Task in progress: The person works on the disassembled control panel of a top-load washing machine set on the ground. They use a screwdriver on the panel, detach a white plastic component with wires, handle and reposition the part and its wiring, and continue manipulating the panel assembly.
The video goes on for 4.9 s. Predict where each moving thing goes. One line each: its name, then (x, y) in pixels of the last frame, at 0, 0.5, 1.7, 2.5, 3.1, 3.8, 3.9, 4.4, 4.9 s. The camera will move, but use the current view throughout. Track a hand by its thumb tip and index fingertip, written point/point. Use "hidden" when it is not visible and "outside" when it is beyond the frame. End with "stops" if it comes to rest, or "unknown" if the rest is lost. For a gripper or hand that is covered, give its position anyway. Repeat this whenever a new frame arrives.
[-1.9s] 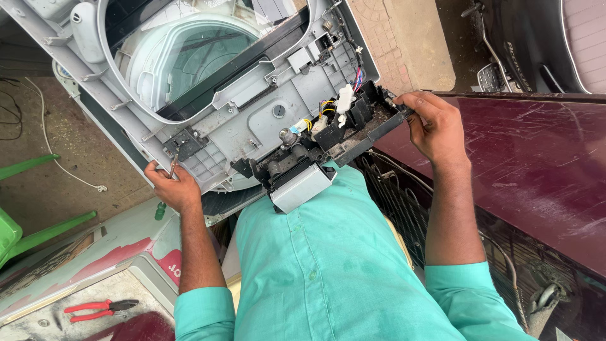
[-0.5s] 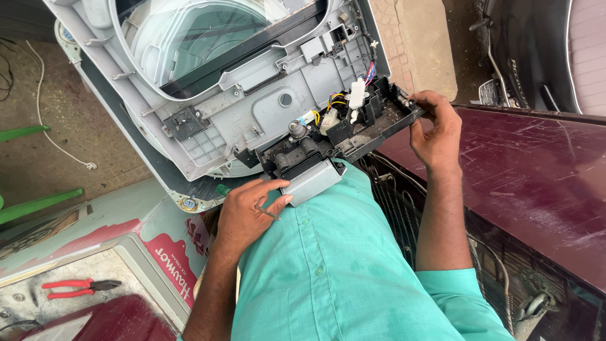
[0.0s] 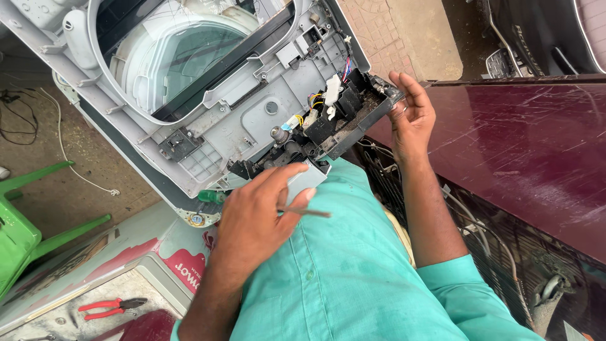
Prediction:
green-handled screwdriver: (260, 205) (328, 112) (338, 104) (270, 184) (231, 171) (222, 143) (221, 151) (276, 213) (254, 190)
black control panel assembly: (322, 128) (312, 133) (333, 147) (333, 122) (312, 106) (295, 91) (294, 94) (324, 136) (313, 122)
left hand: (311, 195)/(302, 166) (377, 116)/(375, 102) (375, 124)/(370, 108) (329, 197)/(306, 165) (281, 161)/(257, 134) (258, 136)/(225, 106) (255, 143)/(221, 116) (310, 207)/(295, 173) (295, 178)/(270, 142)
right hand: (393, 102)/(403, 78) (396, 113)/(384, 108) (391, 101)/(383, 99) (372, 80)/(361, 78) (392, 103)/(382, 94) (372, 37)/(363, 28) (373, 37)/(366, 29) (384, 51)/(376, 48) (378, 41)/(386, 45)

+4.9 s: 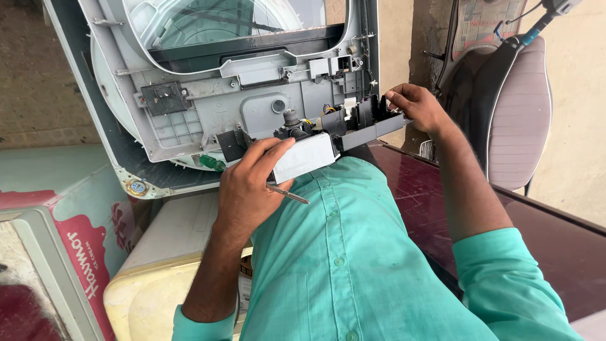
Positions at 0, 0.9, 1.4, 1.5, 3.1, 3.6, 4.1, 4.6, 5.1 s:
green-handled screwdriver: (251, 180) (276, 166) (318, 222) (361, 198) outside (466, 79) (472, 30) (472, 47) (472, 63)
black control panel assembly: (317, 137) (312, 123) (308, 149) (310, 164) hidden hidden hidden hidden hidden
left hand: (292, 183)/(291, 140) (280, 156)/(261, 115) (293, 194)/(269, 205) (333, 175)/(314, 187) outside (467, 72)/(461, 77) (449, 36)/(448, 43) unknown
right hand: (389, 95)/(389, 101) (382, 118)/(340, 89) (389, 120)/(342, 107) (415, 120)/(367, 126) outside outside (354, 10)/(351, 15) (293, 101)/(292, 103) (321, 72)/(318, 73)

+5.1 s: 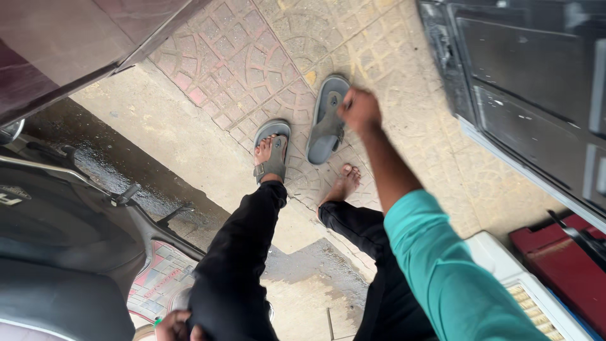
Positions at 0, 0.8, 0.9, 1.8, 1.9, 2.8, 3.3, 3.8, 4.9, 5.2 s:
green-handled screwdriver: (159, 324) (154, 329) (126, 324) (138, 336) (120, 327) hidden hidden hidden hidden hidden
left hand: (202, 313)/(188, 300) (173, 318)/(159, 287) (137, 332)/(119, 298) (154, 336)/(159, 302) (134, 329)/(144, 292) unknown

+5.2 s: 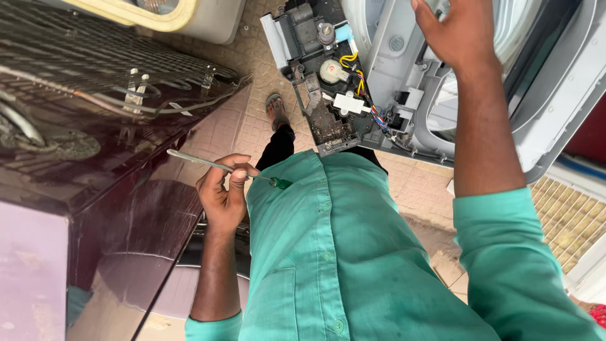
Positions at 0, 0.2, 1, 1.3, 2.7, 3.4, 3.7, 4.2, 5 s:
green-handled screwdriver: (232, 170) (264, 133) (525, 91) (485, 84) (484, 94) (517, 113) (587, 120) stops
black control panel assembly: (320, 76) (320, 76) (320, 76) (320, 76) (320, 76) (312, 59) (314, 54) (318, 53) (314, 50)
left hand: (243, 165)/(245, 157) (268, 137)/(268, 128) (275, 100)/(274, 91) (281, 114)/(279, 105) (293, 83)/(280, 51) (290, 89)/(274, 52) (292, 87)/(275, 52) (297, 82)/(283, 43) (323, 84)/(289, 54)
right hand: (421, 13)/outside (416, 106)/(417, 92) (515, 133)/(510, 121) (480, 127)/(482, 113) (455, 131)/(457, 123) (465, 163)/(470, 157) (467, 155)/(490, 143) (319, 81)/(369, 4) (324, 75)/(349, 18)

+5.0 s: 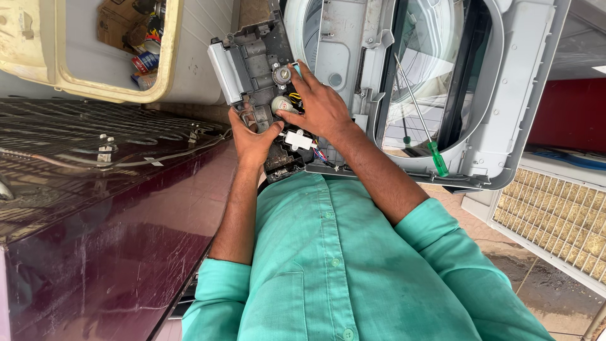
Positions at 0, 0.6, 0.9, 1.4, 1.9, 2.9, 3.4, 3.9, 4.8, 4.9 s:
round white plastic sensor: (281, 105) (289, 115) (286, 114) (279, 109) (288, 111) (290, 120) (291, 116) (288, 113) (278, 101) (276, 100)
left hand: (281, 123)/(249, 103) (283, 126)/(251, 104) (277, 127)/(244, 104) (273, 123)/(249, 104) (279, 120)/(248, 95) (276, 122)/(229, 92) (289, 123)/(269, 93) (299, 118)/(295, 106) (280, 107)/(277, 97) (279, 106)/(278, 93)
right hand: (282, 115)/(294, 66) (306, 103)/(299, 83) (288, 130)/(286, 105) (312, 110)/(318, 103) (297, 121)/(291, 102) (301, 124)/(296, 112) (299, 123)/(298, 110) outside (293, 118)/(287, 106) (295, 116)/(292, 104)

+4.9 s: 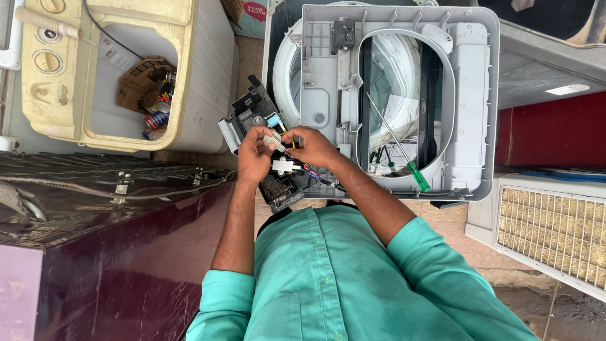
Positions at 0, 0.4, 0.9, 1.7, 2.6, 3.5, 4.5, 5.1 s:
round white plastic sensor: (272, 141) (272, 142) (271, 142) (271, 145) (281, 146) stops
left hand: (274, 144)/(272, 133) (273, 145)/(272, 131) (281, 138)/(274, 130) (274, 120)/(270, 134) (286, 120)/(279, 136) stops
right hand: (289, 153)/(285, 142) (284, 157)/(284, 148) (278, 154)/(283, 148) (276, 149)/(282, 149) (283, 152)/(288, 153) stops

